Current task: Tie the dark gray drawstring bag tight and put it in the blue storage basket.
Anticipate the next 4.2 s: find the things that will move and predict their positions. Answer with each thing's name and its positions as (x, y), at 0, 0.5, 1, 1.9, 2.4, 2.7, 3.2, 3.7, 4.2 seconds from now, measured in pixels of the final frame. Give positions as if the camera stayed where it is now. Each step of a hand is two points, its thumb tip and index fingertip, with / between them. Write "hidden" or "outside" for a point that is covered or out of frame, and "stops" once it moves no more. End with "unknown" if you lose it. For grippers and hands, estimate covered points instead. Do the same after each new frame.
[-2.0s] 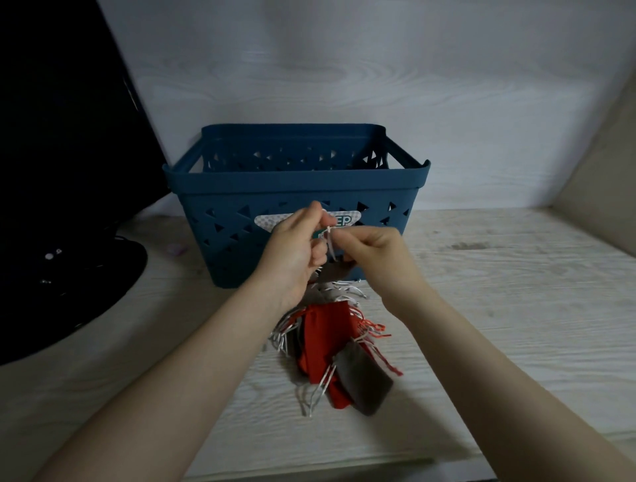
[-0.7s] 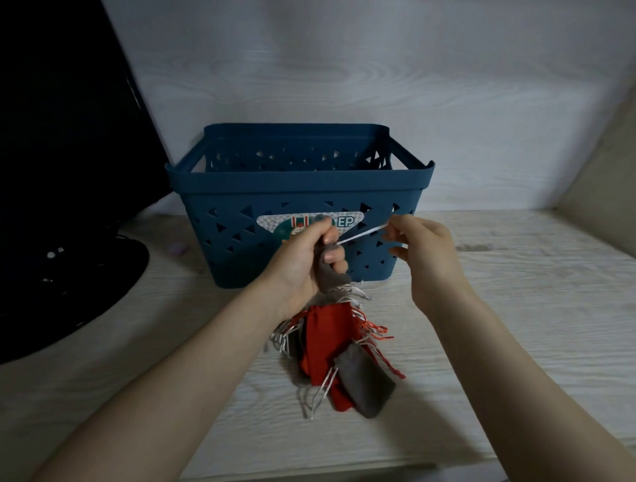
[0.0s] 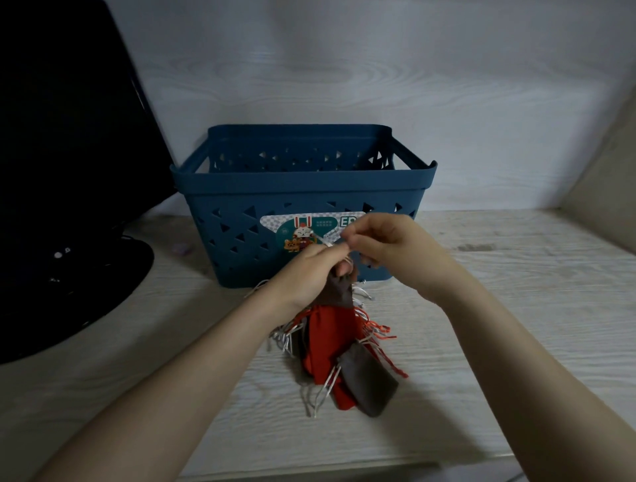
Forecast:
dark gray drawstring bag: (336, 291) (338, 284) (342, 278) (362, 278) (340, 279) (343, 277) (331, 296) (333, 272) (329, 273)
left hand: (356, 241)/(344, 274) (346, 243)/(358, 264) (344, 237)/(353, 255) (346, 237)/(343, 235) (349, 231)/(335, 230) (344, 234)/(339, 235) (343, 254)/(344, 261) (316, 241)/(308, 268) (339, 232)/(336, 240)
right hand: (345, 236)/(341, 242) (359, 234)/(350, 238) (346, 253)/(347, 256) (351, 244)/(353, 251) (347, 243)/(342, 248) (352, 245)/(347, 242) (365, 240)/(388, 254) (367, 218)/(354, 236) (339, 236)/(339, 246)

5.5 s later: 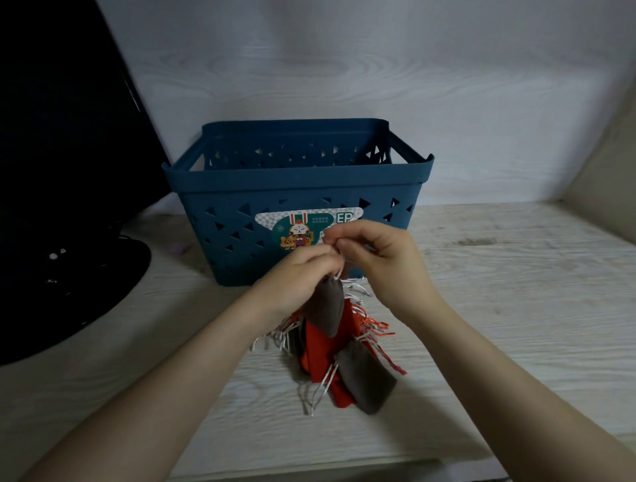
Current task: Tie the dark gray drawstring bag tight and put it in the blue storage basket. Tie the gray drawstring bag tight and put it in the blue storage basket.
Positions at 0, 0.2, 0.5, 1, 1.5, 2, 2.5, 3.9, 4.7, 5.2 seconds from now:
dark gray drawstring bag: (325, 305) (338, 299) (336, 283) (337, 281) (338, 286) (329, 263) (330, 258) (318, 243) hidden hidden
left hand: (349, 255)/(341, 272) (353, 257)/(340, 277) (328, 247)/(320, 262) (336, 254)/(342, 257) (335, 243)/(343, 247) (321, 225)/(322, 227) (337, 224)/(334, 220) (311, 199)/(313, 206) (305, 188)/(314, 197) (332, 306)/(337, 310)
right hand: (339, 242)/(323, 235) (335, 238)/(323, 219) (331, 244)/(335, 224) (336, 248)/(339, 240) (343, 242)/(331, 237) (332, 232)/(330, 245) (335, 217)/(323, 226) (326, 214)/(324, 210) (345, 132)/(339, 143) (343, 346)/(335, 331)

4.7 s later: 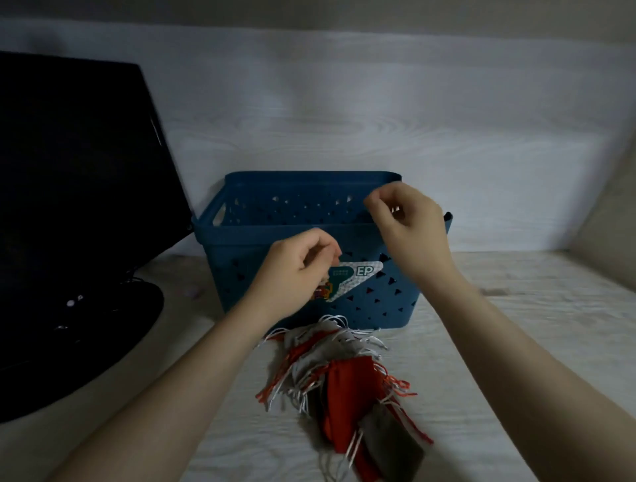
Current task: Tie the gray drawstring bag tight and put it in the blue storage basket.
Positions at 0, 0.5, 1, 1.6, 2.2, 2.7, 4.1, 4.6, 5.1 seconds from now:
gray drawstring bag: (394, 443) (394, 443) (370, 387) (343, 336) (369, 314) (366, 357) (353, 351) (361, 370) (362, 353)
left hand: (331, 246)/(341, 256) (354, 365)/(359, 370) (364, 326)/(367, 337) (335, 299)/(311, 329) (315, 288)/(315, 309) (336, 283)/(334, 311) (344, 297)/(352, 306) (364, 314)/(355, 336) (350, 291)/(352, 325)
right hand: (372, 195)/(366, 205) (368, 412)/(358, 394) (372, 356)/(373, 351) (373, 320)/(389, 335) (406, 274)/(398, 283) (338, 303)/(335, 320) (372, 304)/(364, 319) (374, 291)/(371, 319) (361, 300)/(355, 304)

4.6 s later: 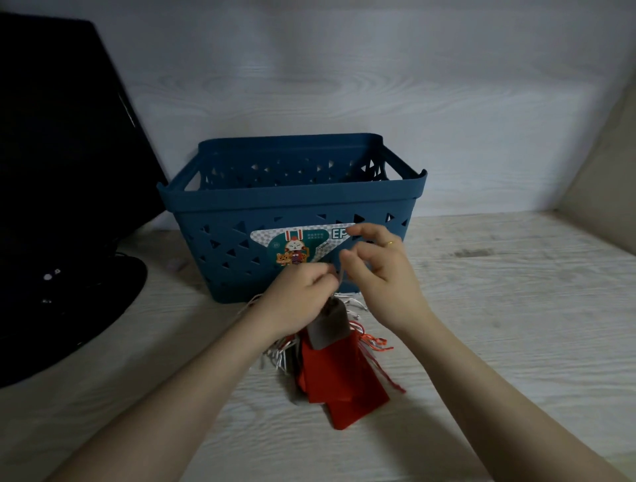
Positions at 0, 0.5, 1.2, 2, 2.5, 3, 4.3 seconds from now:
gray drawstring bag: (328, 324) (329, 308) (328, 287) (323, 299) (340, 299) (325, 299) (334, 295)
left hand: (337, 274)/(324, 294) (321, 251)/(322, 284) (318, 260)/(318, 273) (317, 262)/(327, 251) (322, 254)/(330, 240) (304, 259)/(314, 258) (302, 256)/(304, 276)
right hand: (343, 250)/(341, 277) (332, 260)/(326, 264) (333, 261)/(318, 247) (327, 264)/(328, 279) (330, 255)/(326, 262) (346, 258)/(337, 253) (335, 253)/(333, 251)

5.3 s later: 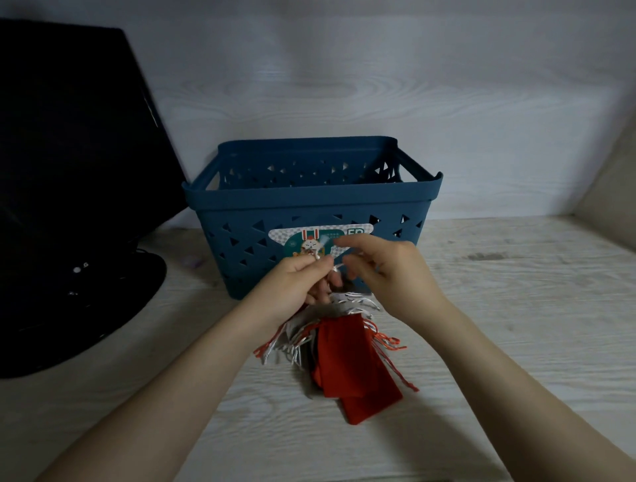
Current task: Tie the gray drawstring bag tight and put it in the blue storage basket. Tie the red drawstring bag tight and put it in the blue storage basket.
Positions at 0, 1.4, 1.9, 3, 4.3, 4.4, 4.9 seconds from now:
gray drawstring bag: (341, 284) (340, 288) (340, 286) (328, 283) hidden hidden hidden
red drawstring bag: (346, 356) (346, 356) (346, 356) (346, 356) (346, 356) (344, 355) (342, 320)
left hand: (332, 257)/(341, 284) (339, 259)/(343, 259) (338, 253)/(338, 251) (328, 240)/(323, 267) (349, 332)/(348, 318) (346, 331)/(342, 317) (344, 291)/(344, 266)
right hand: (344, 254)/(332, 239) (349, 269)/(345, 276) (343, 260)/(333, 259) (357, 248)/(356, 260) (351, 309)/(345, 302) (348, 320)/(340, 306) (346, 281)/(347, 270)

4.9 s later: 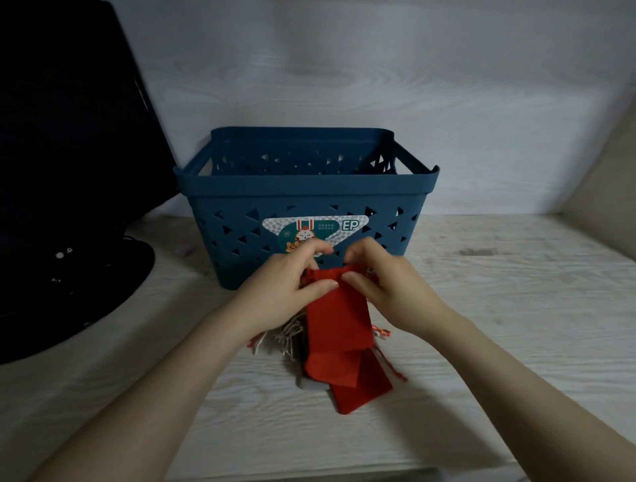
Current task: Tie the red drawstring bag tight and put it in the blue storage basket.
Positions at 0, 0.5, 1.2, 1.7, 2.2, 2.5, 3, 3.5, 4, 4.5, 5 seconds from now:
red drawstring bag: (338, 310) (334, 322) (339, 301) (320, 318) (317, 322) (326, 329) (339, 324) (333, 333) (341, 319) (347, 311) (330, 322)
left hand: (339, 282)/(339, 257) (304, 287)/(309, 286) (295, 266)/(302, 279) (303, 237)/(306, 263) (314, 233)/(330, 255) (341, 286)/(339, 286) (325, 264)/(324, 280) (342, 271)/(328, 296) (325, 265)/(331, 281) (330, 270)/(341, 275) (328, 262)/(336, 257)
right hand: (341, 272)/(342, 261) (364, 274)/(393, 296) (417, 240)/(419, 271) (349, 253)/(335, 267) (324, 263)/(320, 275) (335, 259)/(329, 269) (359, 258)/(355, 244) (329, 260)/(326, 219) (326, 291)/(320, 288) (331, 278)/(328, 276) (336, 270)/(336, 284)

